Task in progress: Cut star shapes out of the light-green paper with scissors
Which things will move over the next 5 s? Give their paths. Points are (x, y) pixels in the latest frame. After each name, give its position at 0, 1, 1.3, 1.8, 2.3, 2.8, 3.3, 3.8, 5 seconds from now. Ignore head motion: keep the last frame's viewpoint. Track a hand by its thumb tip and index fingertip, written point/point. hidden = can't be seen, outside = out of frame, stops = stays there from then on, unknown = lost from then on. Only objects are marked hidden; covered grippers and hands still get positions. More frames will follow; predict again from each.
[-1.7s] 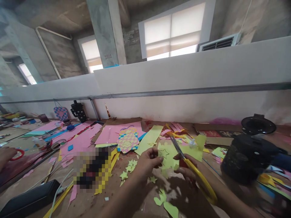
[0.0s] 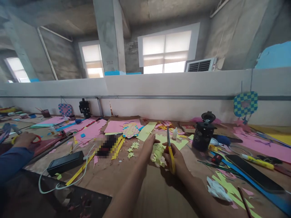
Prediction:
yellow and red scissors: (170, 150) (164, 158) stops
small light-green paper piece with star outlines: (158, 151) (145, 137) (151, 140) (152, 140) (151, 139) (150, 140) stops
left hand: (154, 136)/(158, 143) (147, 140)/(144, 140) (152, 142)/(150, 143) (152, 142)/(150, 145) (150, 141)/(147, 145) (148, 140)/(147, 143) (150, 140)/(149, 144) (151, 142)/(150, 145) (148, 140)/(148, 144)
right hand: (163, 148)/(162, 146) (156, 161)/(157, 155) (157, 161)/(157, 155) (156, 158)/(158, 156) (156, 159)/(157, 156) (156, 158)/(157, 156) (156, 157)/(157, 156) (156, 158)/(157, 154) (156, 159)/(158, 156)

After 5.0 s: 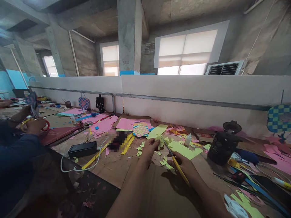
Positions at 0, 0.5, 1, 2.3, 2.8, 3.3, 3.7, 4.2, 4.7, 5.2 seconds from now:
yellow and red scissors: (174, 159) (174, 158) (174, 158) (181, 155) (180, 156) stops
small light-green paper piece with star outlines: (161, 141) (161, 142) (161, 142) (157, 142) (160, 143) (166, 140) (167, 141) stops
left hand: (160, 140)/(159, 144) (162, 141)/(159, 145) (161, 141)/(158, 145) (160, 141)/(157, 143) (163, 140)/(159, 143) (168, 141)/(164, 141) stops
right hand: (166, 160)/(168, 158) (166, 157)/(168, 157) (166, 157)/(168, 158) (175, 151)/(170, 153) (173, 152)/(169, 152) (176, 154)/(174, 155) (174, 157)/(174, 158) stops

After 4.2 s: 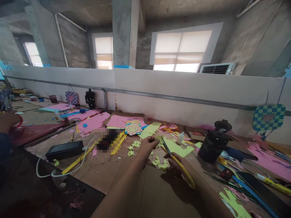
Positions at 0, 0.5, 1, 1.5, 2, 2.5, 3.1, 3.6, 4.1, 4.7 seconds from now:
right hand: (166, 158)/(166, 160) (166, 158)/(165, 159) (165, 158)/(165, 160) (164, 164)/(165, 159) (165, 158)/(165, 159) stops

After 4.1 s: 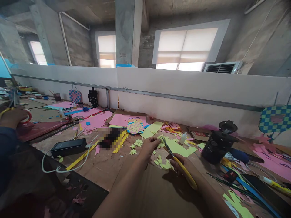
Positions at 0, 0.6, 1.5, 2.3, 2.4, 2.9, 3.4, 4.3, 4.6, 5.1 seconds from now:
left hand: (163, 139)/(158, 143) (163, 139)/(159, 143) (162, 141)/(158, 144) (162, 141)/(158, 144) (162, 141)/(158, 144) (163, 142)/(158, 145) (163, 142)/(159, 145) (166, 145)/(164, 147) stops

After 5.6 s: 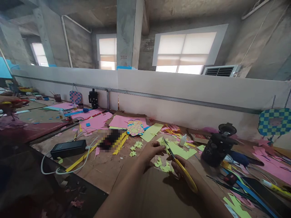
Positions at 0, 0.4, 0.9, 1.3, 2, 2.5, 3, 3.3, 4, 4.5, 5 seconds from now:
yellow and red scissors: (176, 160) (175, 160) (180, 156) (180, 152) (180, 155) (173, 157) stops
small light-green paper piece with star outlines: (163, 144) (163, 143) (165, 145) (168, 156) (163, 143) (161, 141) stops
left hand: (167, 148)/(164, 149) (166, 147)/(164, 149) (166, 148)/(163, 149) (167, 163)/(168, 160) (166, 144)/(162, 145) (162, 139)/(158, 140) stops
right hand: (169, 161)/(167, 162) (168, 162)/(167, 162) (170, 158)/(171, 154) (172, 148)/(171, 147) (170, 152)/(169, 150) (165, 159)/(163, 156) stops

